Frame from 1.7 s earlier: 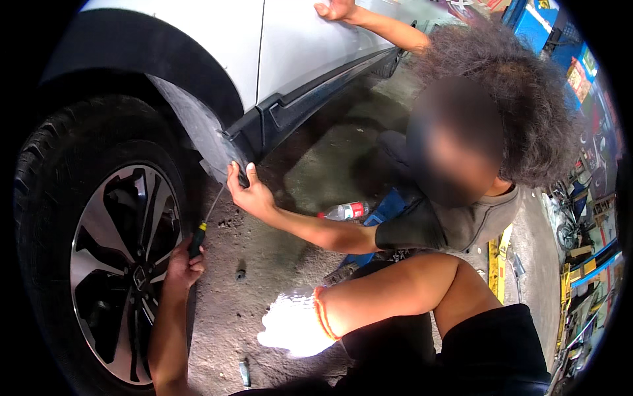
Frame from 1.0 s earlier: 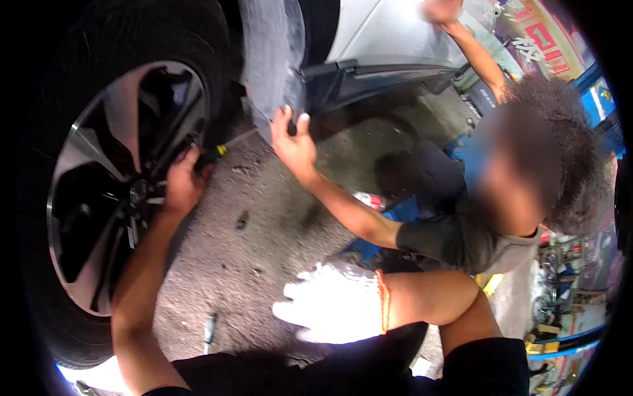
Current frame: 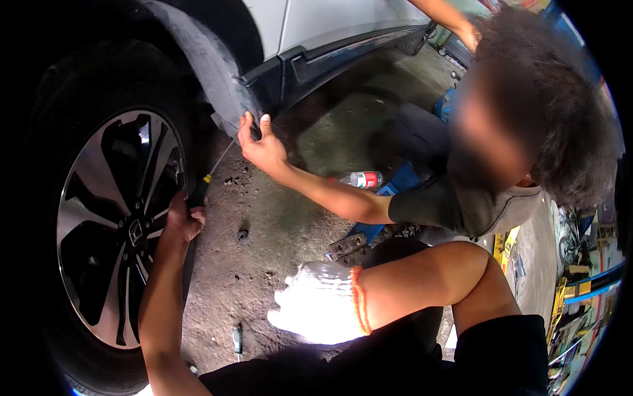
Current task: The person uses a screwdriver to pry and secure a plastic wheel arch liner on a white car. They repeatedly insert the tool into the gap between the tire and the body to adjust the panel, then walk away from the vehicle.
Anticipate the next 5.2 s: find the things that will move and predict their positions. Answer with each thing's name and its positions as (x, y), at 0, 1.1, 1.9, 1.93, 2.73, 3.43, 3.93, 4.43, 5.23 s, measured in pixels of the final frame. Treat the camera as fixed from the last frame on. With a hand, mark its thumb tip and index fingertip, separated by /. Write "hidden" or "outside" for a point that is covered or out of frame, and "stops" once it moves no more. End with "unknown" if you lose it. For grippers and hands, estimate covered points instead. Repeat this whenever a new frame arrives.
green and yellow screwdriver: (207, 179) (204, 172) (205, 166) (205, 169) (205, 166) (208, 169) (206, 173) stops
left hand: (187, 186)/(196, 189) (175, 183)/(186, 177) (194, 177)/(188, 165) (193, 181)/(186, 168) (182, 169)/(192, 172) (192, 179)/(192, 177) (182, 184)/(196, 185) (184, 185)/(191, 185) (196, 180)/(201, 183)
right hand: (298, 333)/(280, 314) (303, 327)/(278, 303) (296, 323)/(271, 303) (296, 324)/(271, 303) (296, 323)/(271, 300) (312, 325)/(293, 311) (324, 329)/(294, 315) (299, 285)/(274, 277) (320, 315)/(287, 297)

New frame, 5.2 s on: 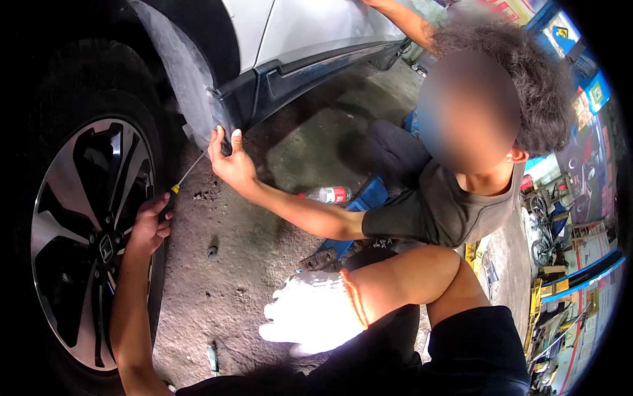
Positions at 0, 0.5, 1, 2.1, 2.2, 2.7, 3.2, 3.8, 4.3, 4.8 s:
left hand: (164, 195)/(169, 198) (163, 189)/(171, 194) (173, 190)/(179, 198) (182, 196)/(174, 188) (175, 191)/(174, 187) (168, 181)/(175, 197) (170, 183)/(169, 201) (170, 182)/(167, 203) (174, 185)/(166, 206) (175, 188)/(172, 205)
right hand: (295, 334)/(261, 318) (309, 347)/(278, 327) (314, 338)/(280, 317) (299, 345)/(269, 321) (299, 346)/(270, 322) (303, 333)/(281, 313) (315, 329)/(286, 305) (310, 329)/(280, 306) (309, 329)/(277, 307) (300, 336)/(270, 311)

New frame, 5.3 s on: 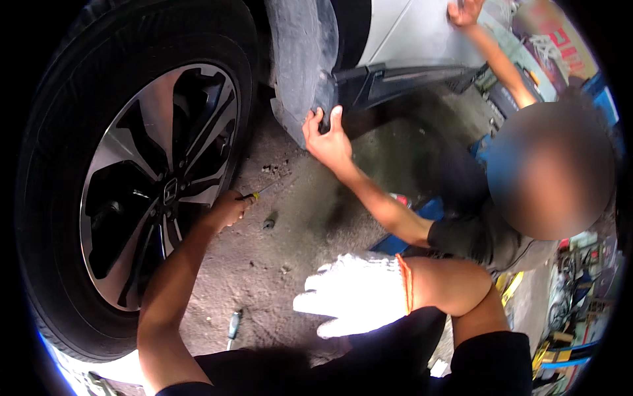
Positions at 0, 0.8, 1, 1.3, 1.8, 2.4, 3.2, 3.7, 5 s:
green and yellow screwdriver: (255, 196) (258, 211) (262, 210) (262, 211) (258, 210) (253, 210) hidden hidden (243, 226)
left hand: (256, 197)/(244, 211) (246, 211)/(244, 209) (250, 209)/(249, 208) (246, 208)/(243, 206) (249, 207)/(242, 206) (250, 209)/(241, 208) (262, 196)/(261, 193) (270, 218)/(269, 212) (263, 227)/(261, 225)
right hand: (327, 327)/(301, 298) (328, 324)/(305, 293) (332, 325)/(308, 296) (340, 328)/(316, 298) (340, 328)/(316, 298) (343, 330)/(318, 300) (346, 321)/(323, 292) (337, 331)/(323, 311) (330, 323)/(310, 303)

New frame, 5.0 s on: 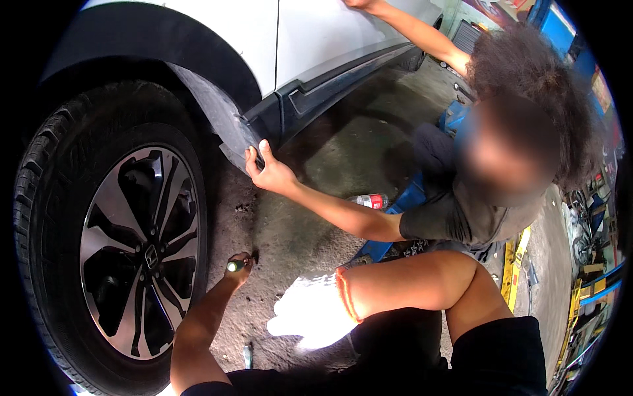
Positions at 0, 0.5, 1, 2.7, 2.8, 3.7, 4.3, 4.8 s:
green and yellow screwdriver: (235, 265) (274, 259) (248, 251) (279, 265) (281, 266) hidden hidden (284, 246)
small dark cylindrical part: hidden hidden hidden (281, 314) (280, 314) (265, 307) stops
left hand: (253, 262)/(251, 260) (259, 256)/(260, 254) (256, 254)/(251, 254) (279, 304)/(279, 310) (280, 303)/(278, 311) (294, 297)/(298, 289) (286, 296)/(288, 287) (288, 293)/(291, 286)
right hand: (303, 341)/(283, 326) (312, 339)/(288, 324) (316, 347)/(287, 328) (292, 324)/(269, 306) (282, 304)/(259, 289) (300, 254)/(295, 250) (301, 254)/(297, 253) (289, 248)/(292, 241)

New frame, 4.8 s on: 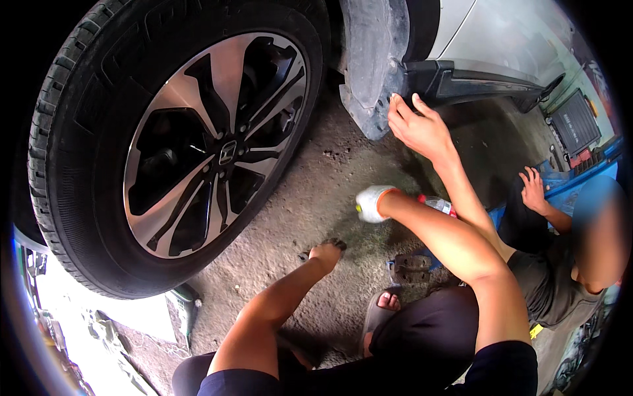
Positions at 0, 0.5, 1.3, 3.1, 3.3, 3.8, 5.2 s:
green and yellow screwdriver: (359, 209) (390, 158) (377, 139) hidden hidden (324, 273) hidden
teal-handled screwdriver: (261, 302) (261, 302) (261, 302) (261, 302) (264, 297) (231, 327) hidden
left hand: (333, 255)/(339, 250) (350, 247)/(351, 247) (356, 233)/(357, 238) (256, 311)/(249, 302) (269, 305)/(258, 294) (261, 309)/(257, 302) unknown
right hand: (364, 213)/(367, 208) (388, 164)/(395, 161) (388, 150)/(375, 136) (340, 251)/(330, 248) (319, 257)/(310, 253) (333, 277)/(330, 269) unknown

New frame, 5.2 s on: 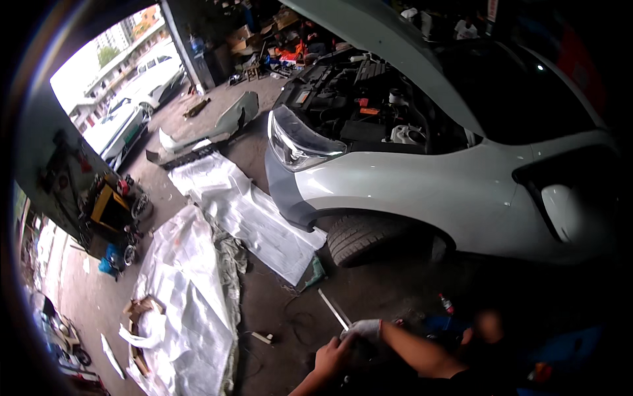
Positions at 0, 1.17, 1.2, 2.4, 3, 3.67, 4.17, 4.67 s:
green and yellow screwdriver: (346, 328) hidden hidden (235, 224) (147, 157) (117, 155) (110, 165) (117, 160)
teal-handled screwdriver: (346, 333) hidden hidden hidden (148, 156) (117, 154) (111, 163) (118, 161)
left hand: (349, 351)/(354, 335) (201, 341)/(205, 338) (202, 344)/(205, 342) (157, 255)/(157, 255) (165, 274)/(165, 274) (108, 201)/(106, 199) (100, 208)/(100, 206) (114, 217)/(114, 216)
right hand: (347, 340)/(343, 343) (330, 329)/(334, 327) (322, 326)/(328, 326) (227, 232)/(237, 231) (145, 157)/(146, 164) (115, 155)/(119, 161) (109, 166)/(111, 170) (115, 164)/(116, 165)

